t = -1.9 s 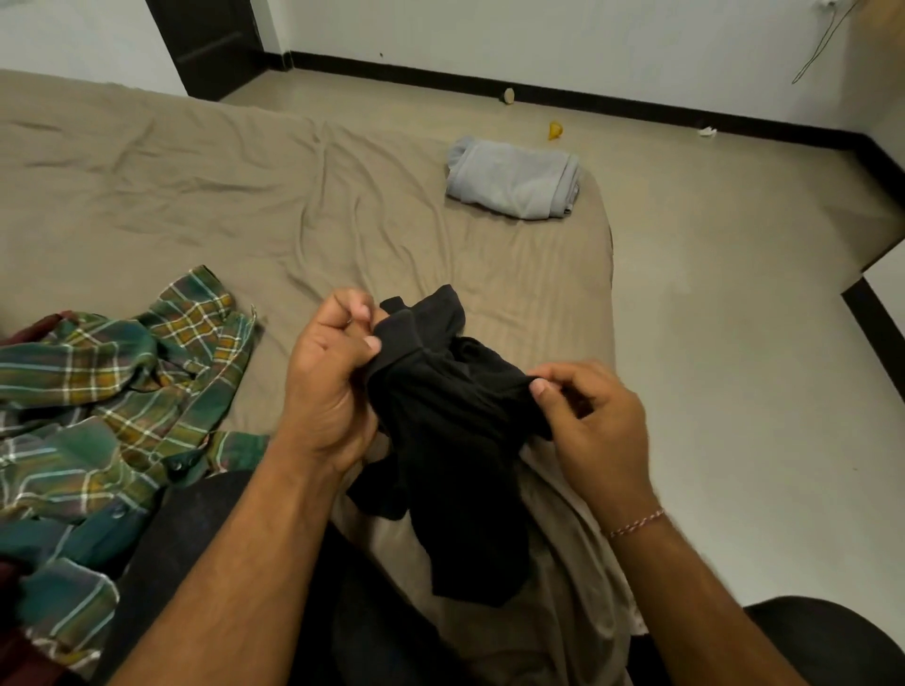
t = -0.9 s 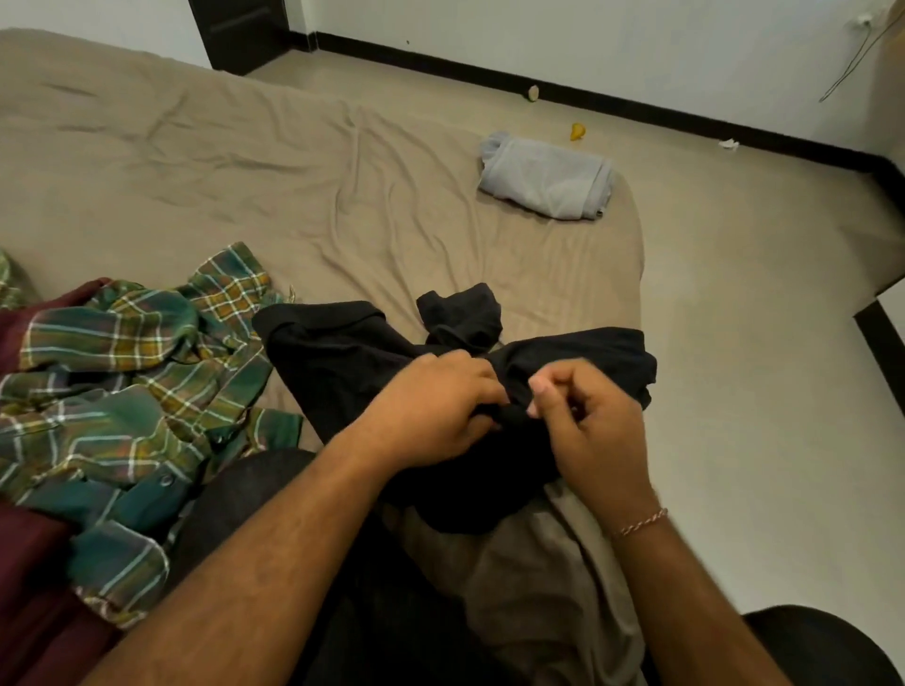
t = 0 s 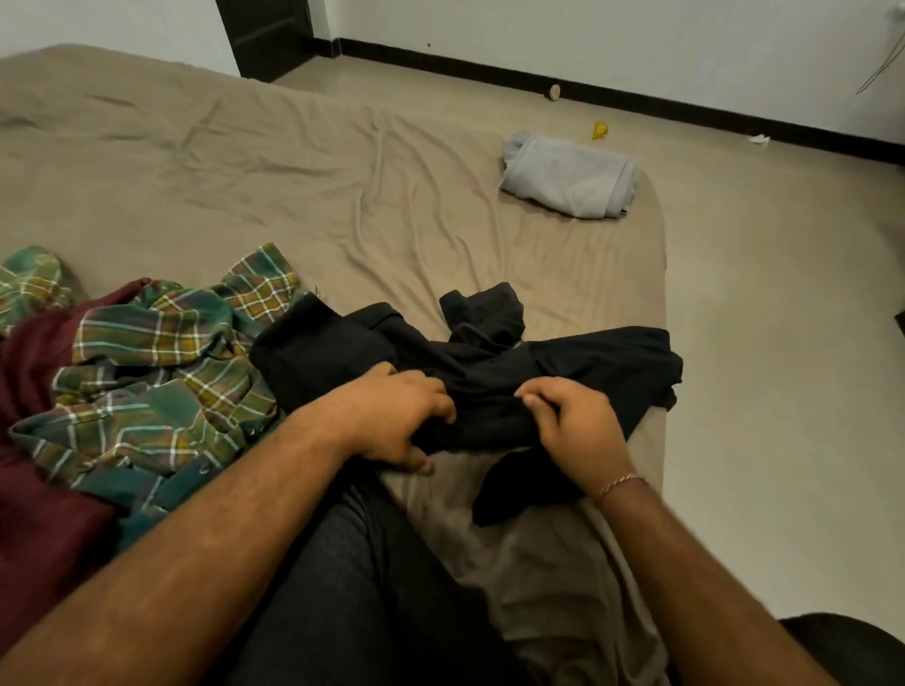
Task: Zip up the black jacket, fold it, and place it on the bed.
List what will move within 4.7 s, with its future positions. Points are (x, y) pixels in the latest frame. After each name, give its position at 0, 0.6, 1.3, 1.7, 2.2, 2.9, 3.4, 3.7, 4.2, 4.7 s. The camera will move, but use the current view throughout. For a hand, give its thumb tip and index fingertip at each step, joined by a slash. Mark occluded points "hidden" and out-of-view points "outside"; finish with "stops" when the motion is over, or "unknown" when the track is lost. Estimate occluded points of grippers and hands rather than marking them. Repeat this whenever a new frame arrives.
black zip jacket: (478, 393) (465, 386) (500, 229) (522, 68) (482, 116) outside (466, 334) (441, 331) (448, 281) (469, 266)
left hand: (429, 461)/(448, 421) (430, 346)/(431, 340) outside outside outside outside (216, 409)/(236, 367) (151, 364)/(180, 319) (210, 212)/(218, 183) (390, 323)/(409, 276)
right hand: (531, 395)/(520, 393) (475, 389)/(480, 367) (721, 116)/(690, 121) outside outside outside (686, 483)/(683, 418) (698, 499)/(662, 450) (696, 341)/(690, 330) (547, 381)/(544, 318)

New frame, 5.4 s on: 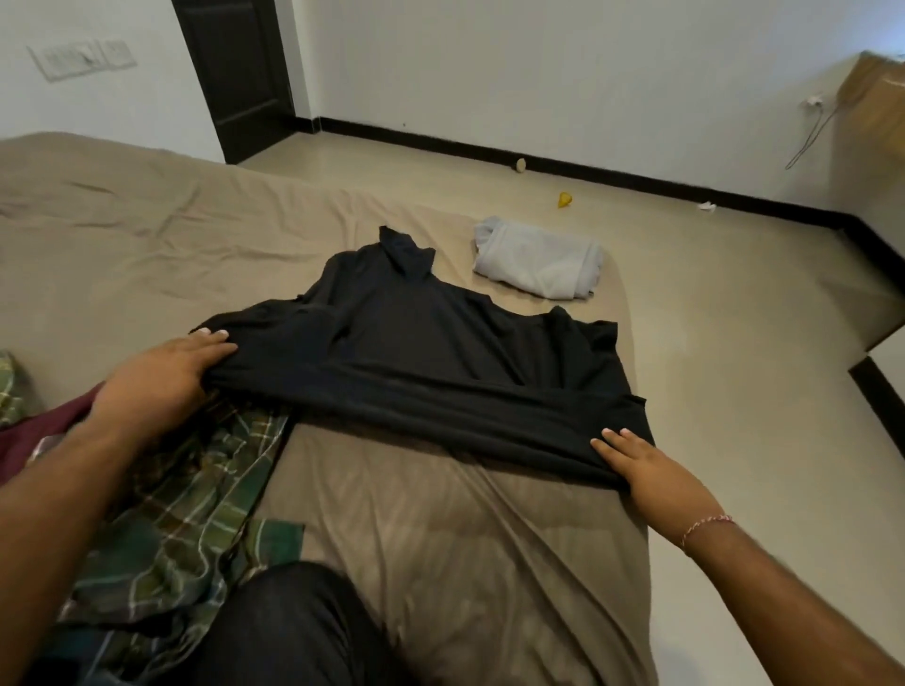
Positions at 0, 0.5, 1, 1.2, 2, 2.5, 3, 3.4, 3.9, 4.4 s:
black zip jacket: (438, 368) (428, 444) (434, 465) (434, 454) (476, 441) (474, 452) (437, 491) (395, 490) (395, 475) (397, 474)
left hand: (192, 390)/(226, 347) (134, 496)/(207, 433) (176, 454)/(192, 410) (280, 405)/(298, 383) (434, 328)/(430, 318) (316, 289)/(320, 291) (262, 519)/(271, 458) (492, 512)/(491, 480) (591, 583)/(601, 510) (592, 606)/(611, 517)
right hand: (633, 465)/(597, 425) (699, 573)/(629, 505) (612, 592)/(615, 523) (582, 496)/(588, 459) (591, 381)/(600, 378) (672, 389)/(663, 384) (636, 585)/(613, 563) (639, 505)/(641, 475) (643, 512)/(649, 506) (664, 514)/(653, 499)

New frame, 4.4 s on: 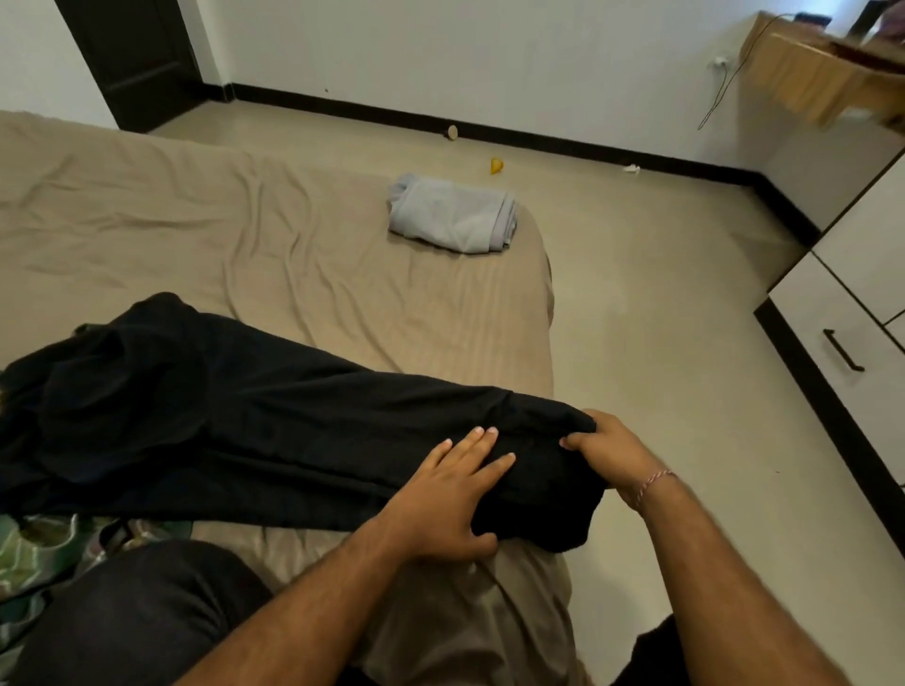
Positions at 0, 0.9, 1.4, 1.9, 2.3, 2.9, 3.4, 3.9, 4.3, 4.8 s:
black zip jacket: (297, 431) (271, 435) (257, 430) (254, 430) (338, 431) (305, 431) (261, 420) (247, 393) (322, 330) (323, 390)
left hand: (496, 532)/(513, 448) (485, 418)/(495, 400) (416, 402)/(414, 372) (457, 410)/(466, 416) (473, 393)/(486, 394) (443, 410)/(418, 392) (171, 351)/(166, 330) (239, 353)/(249, 367) (171, 344)/(259, 350) (289, 392)/(285, 385)
right hand: (565, 441)/(555, 429) (537, 388)/(508, 391) (495, 426)/(505, 410) (518, 396)/(497, 394) (543, 387)/(530, 375) (451, 400)/(431, 394) (389, 435)/(391, 423) (244, 413)/(243, 370) (329, 421)/(293, 367) (329, 495)/(306, 435)

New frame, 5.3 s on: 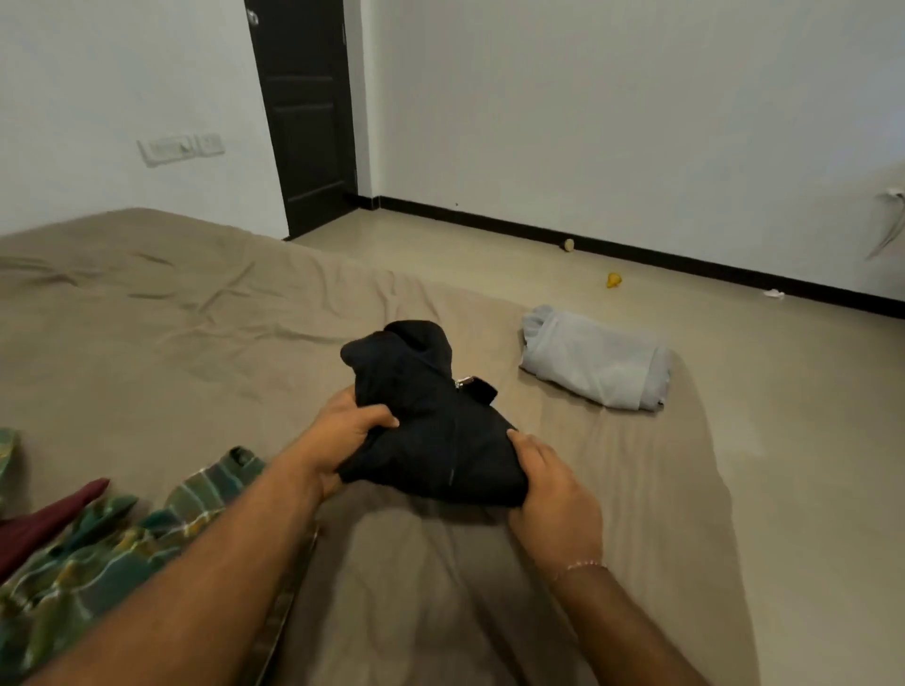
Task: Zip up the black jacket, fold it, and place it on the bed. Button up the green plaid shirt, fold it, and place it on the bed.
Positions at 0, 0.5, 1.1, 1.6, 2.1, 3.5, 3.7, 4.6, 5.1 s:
black zip jacket: (431, 421) (469, 320) stops
green plaid shirt: (120, 552) (120, 552) (120, 552) (129, 620) (137, 608) (385, 416) (435, 336) hidden (686, 113)
left hand: (392, 427)/(406, 402) (438, 313)/(425, 273) (418, 415)/(411, 390) (272, 555)/(237, 506) (248, 606)/(249, 609) outside unknown
right hand: (515, 492)/(510, 432) (497, 353)/(488, 325) (443, 428)/(448, 397) (335, 579)/(353, 523) (288, 669)/(313, 576) outside unknown

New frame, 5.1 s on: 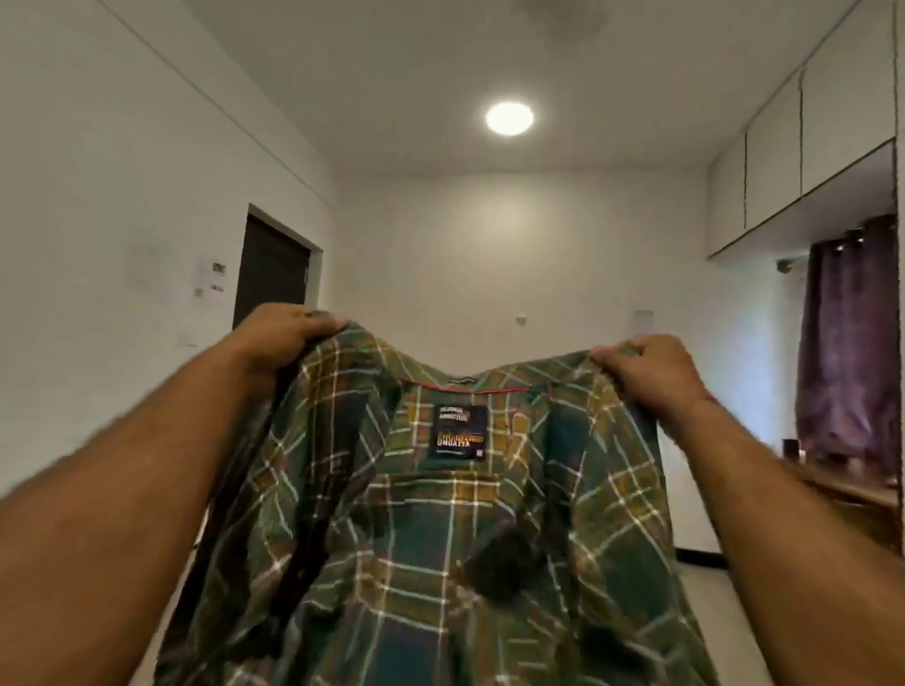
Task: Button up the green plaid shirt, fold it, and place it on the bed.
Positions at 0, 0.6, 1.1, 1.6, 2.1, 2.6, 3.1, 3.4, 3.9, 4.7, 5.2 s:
green plaid shirt: (445, 530) outside outside outside outside outside outside outside outside outside outside
left hand: (345, 322)/(344, 338) (365, 438)/(373, 436) outside outside outside outside outside outside outside outside outside
right hand: (590, 349)/(603, 370) (576, 454)/(574, 467) outside outside outside outside outside outside outside outside outside

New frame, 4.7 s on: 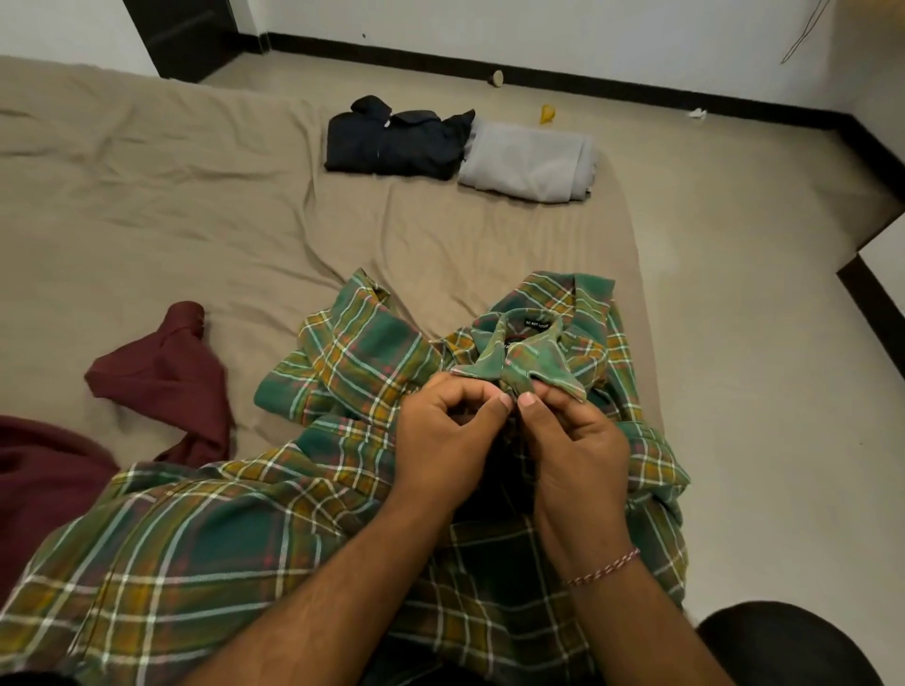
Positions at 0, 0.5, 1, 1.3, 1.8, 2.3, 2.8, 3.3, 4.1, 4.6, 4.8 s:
green plaid shirt: (389, 502) (376, 495) (366, 497) (365, 500) (361, 501) (362, 503) (359, 499) (361, 498) (362, 503) stops
left hand: (501, 396)/(503, 400) (508, 395)/(506, 399) (496, 394)/(497, 401) (496, 393)/(492, 398) (493, 392)/(494, 396) (493, 390)/(492, 397) (479, 385)/(476, 390) (487, 395)/(486, 401) (479, 395)/(491, 405) (475, 404)/(482, 413) (474, 401)/(485, 416)
right hand: (522, 401)/(525, 388) (525, 405)/(528, 390) (530, 404)/(515, 385) (516, 406)/(517, 390) (515, 398)/(509, 380) (521, 401)/(518, 392) (506, 404)/(509, 388) (498, 413)/(503, 389) (487, 406)/(493, 396) (484, 412)/(492, 406) (486, 417)/(495, 407)

